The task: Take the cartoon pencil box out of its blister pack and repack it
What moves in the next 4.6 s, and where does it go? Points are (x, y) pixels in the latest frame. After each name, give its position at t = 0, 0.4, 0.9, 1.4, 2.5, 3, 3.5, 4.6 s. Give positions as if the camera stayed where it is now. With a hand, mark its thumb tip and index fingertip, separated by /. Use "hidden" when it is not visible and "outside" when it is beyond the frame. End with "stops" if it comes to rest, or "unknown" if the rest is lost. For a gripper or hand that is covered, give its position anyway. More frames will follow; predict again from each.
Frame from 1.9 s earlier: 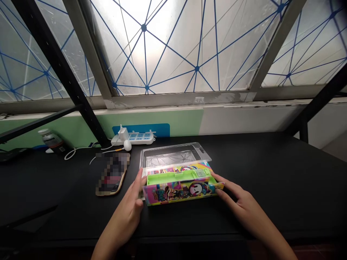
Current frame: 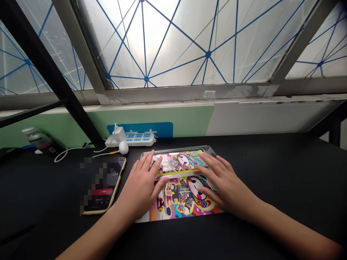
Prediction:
cartoon pencil box: (179, 162) (178, 162) (168, 160) (168, 163) (167, 172) (166, 172) (167, 172) (189, 182)
clear plastic blister shell: (180, 160) (181, 162) (171, 161) (170, 164) (170, 174) (169, 174) (170, 174) (193, 184)
printed cartoon backing card: (183, 195) (184, 199) (194, 210) (217, 211) (239, 179) (248, 178) (249, 179) (246, 183)
left hand: (166, 176)/(162, 159) (175, 176)/(170, 158) (169, 172)/(162, 155) (165, 170)/(164, 158) (169, 178)/(170, 164) (169, 177)/(170, 164) (171, 179)/(172, 164) (155, 158)/(161, 153)
right hand: (199, 187)/(193, 169) (192, 259)/(170, 203) (192, 197)/(192, 185) (208, 175)/(219, 179) (216, 160)/(218, 164) (215, 162)/(218, 164) (215, 161)/(219, 163) (220, 173)/(219, 165)

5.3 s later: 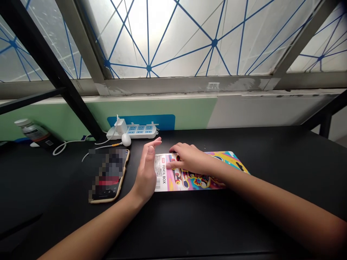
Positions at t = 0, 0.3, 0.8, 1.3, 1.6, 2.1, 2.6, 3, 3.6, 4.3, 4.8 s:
cartoon pencil box: hidden hidden hidden hidden hidden hidden (191, 158) (188, 165) (193, 165) (193, 164) (193, 157)
clear plastic blister shell: hidden hidden hidden hidden hidden (196, 163) (191, 158) (189, 166) (194, 167) (194, 164) (194, 158)
printed cartoon backing card: (198, 171) (199, 171) (201, 172) (201, 172) (201, 173) (198, 166) (193, 170) (192, 180) (196, 178) (194, 155) (194, 150)
left hand: (150, 146)/(161, 142) (157, 151)/(159, 143) (157, 156)/(152, 141) (157, 155)/(156, 147) (164, 154)/(165, 150) (170, 157)/(169, 151) (179, 170)/(176, 164) (179, 177)/(178, 157) (179, 178)/(177, 157) (169, 172)/(185, 154) (176, 164)/(177, 148)
right hand: (167, 165)/(169, 155) (182, 161)/(182, 148) (210, 154)/(208, 153) (208, 158)/(207, 155) (207, 157)/(209, 156) (215, 152)/(222, 152) (214, 170)/(209, 161) (213, 183)/(192, 172) (214, 179)/(202, 150) (210, 165)/(208, 149) (213, 163)/(213, 148)

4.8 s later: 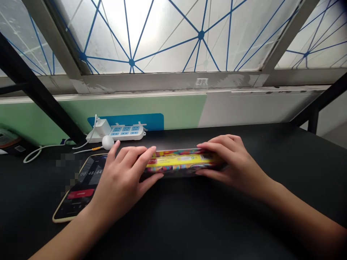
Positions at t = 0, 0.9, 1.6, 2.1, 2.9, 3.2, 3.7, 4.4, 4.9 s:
cartoon pencil box: (176, 161) hidden hidden hidden hidden hidden (175, 176) (163, 169) (158, 163)
clear plastic blister shell: (177, 162) hidden hidden hidden hidden hidden (177, 178) (165, 170) (163, 164)
printed cartoon backing card: (178, 152) (183, 169) (180, 169) (181, 170) (186, 175) (188, 174) (215, 172) (216, 164) (250, 161)
left hand: (157, 170)/(157, 151) (168, 192)/(161, 156) (167, 191)/(159, 156) (163, 200)/(160, 157) (157, 205)/(160, 158) (158, 205)/(160, 157) (158, 201)/(159, 161) (151, 183)/(157, 160) (145, 177)/(147, 155)
right hand: (199, 167)/(199, 150) (184, 203)/(170, 175) (192, 223)/(171, 176) (178, 217)/(168, 176) (166, 228)/(148, 179) (187, 230)/(163, 179) (207, 207)/(192, 173) (182, 186)/(168, 165) (230, 164)/(208, 156)

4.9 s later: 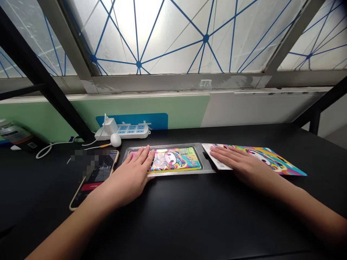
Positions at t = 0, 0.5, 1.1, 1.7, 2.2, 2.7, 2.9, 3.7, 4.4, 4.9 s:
cartoon pencil box: (164, 160) (170, 154) (173, 153) (172, 153) (173, 152) (171, 153) (172, 153) (172, 154) (183, 196) (188, 196)
clear plastic blister shell: (169, 160) (173, 156) (175, 153) (175, 151) (175, 153) (172, 154) (176, 153) (180, 155) stops
printed cartoon backing card: (252, 159) (215, 208) (181, 190) stops
left hand: (153, 172)/(154, 152) (162, 161)/(161, 149) (158, 160)/(161, 150) (159, 163)/(162, 152) (160, 164)/(161, 153) (161, 165)/(161, 153) (161, 164)/(161, 152) (154, 156)/(150, 136) (145, 216)/(161, 201) (148, 218)/(145, 183)
right hand: (233, 161)/(213, 153) (181, 240)/(162, 216) (152, 224)/(140, 202) (149, 223)/(137, 201) (161, 189)/(161, 193) (188, 149)/(188, 145) (188, 157)/(186, 143) (192, 157)/(192, 144) (226, 202)/(217, 199) (222, 217)/(213, 186)

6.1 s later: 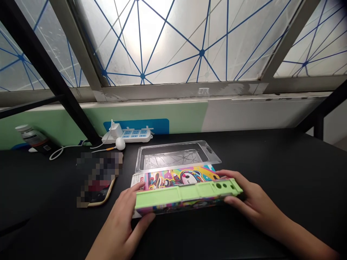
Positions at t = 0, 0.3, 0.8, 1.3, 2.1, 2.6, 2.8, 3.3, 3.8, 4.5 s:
cartoon pencil box: (187, 196) (185, 195) (182, 192) (180, 191) (183, 195) (184, 194) (183, 193) (182, 171) (175, 152) (175, 154)
clear plastic blister shell: (177, 156) (177, 156) (177, 156) (177, 156) (177, 156) (177, 156) (177, 156) (177, 156) (177, 156) (179, 149)
left hand: (148, 211)/(148, 186) (147, 208)/(149, 189) (149, 214)/(142, 179) (149, 210)/(139, 175) (148, 208)/(143, 180) (134, 223)/(142, 179) (143, 222)/(139, 179) (150, 188)/(139, 156) (157, 162)/(152, 146) (163, 170)/(164, 152)
right hand: (222, 194)/(215, 173) (214, 179)/(208, 171) (204, 179)/(201, 174) (179, 177)/(178, 180) outside/(210, 213) (227, 199)/(216, 175) (222, 196)/(216, 172) (222, 181)/(217, 157) (202, 158)/(199, 144) (199, 213)/(184, 183)

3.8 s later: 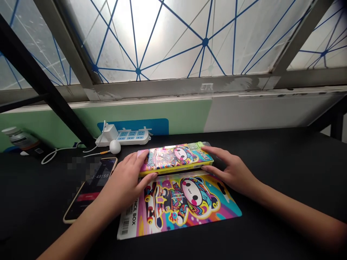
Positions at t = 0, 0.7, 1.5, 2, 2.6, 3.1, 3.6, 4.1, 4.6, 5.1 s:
cartoon pencil box: (175, 158) (175, 160) (165, 160) (164, 161) (163, 174) (167, 180) (168, 179) (167, 181) (175, 190) (186, 189)
clear plastic blister shell: (176, 160) (178, 159) (170, 160) (167, 162) (169, 176) (172, 180) (174, 180) (174, 182) (181, 190) (190, 189)
printed cartoon backing card: (178, 202) (178, 206) (187, 221) (205, 234) (234, 178) (251, 191) (252, 185) (251, 186) (242, 196) (254, 191)
left hand: (154, 170)/(149, 151) (161, 180)/(162, 157) (161, 182)/(159, 157) (159, 177)/(158, 159) (164, 184)/(169, 169) (166, 191)/(172, 171) (163, 192)/(173, 172) (162, 191)/(171, 173) (176, 201)/(182, 182) (143, 162)/(150, 152)
right hand: (205, 166)/(202, 149) (203, 237)/(184, 197) (196, 211)/(192, 186) (203, 211)/(216, 198) (218, 156)/(218, 156) (221, 169)/(230, 175) (223, 164)/(235, 170) (223, 164)/(237, 170) (213, 169)/(226, 176) (227, 179)/(230, 173)

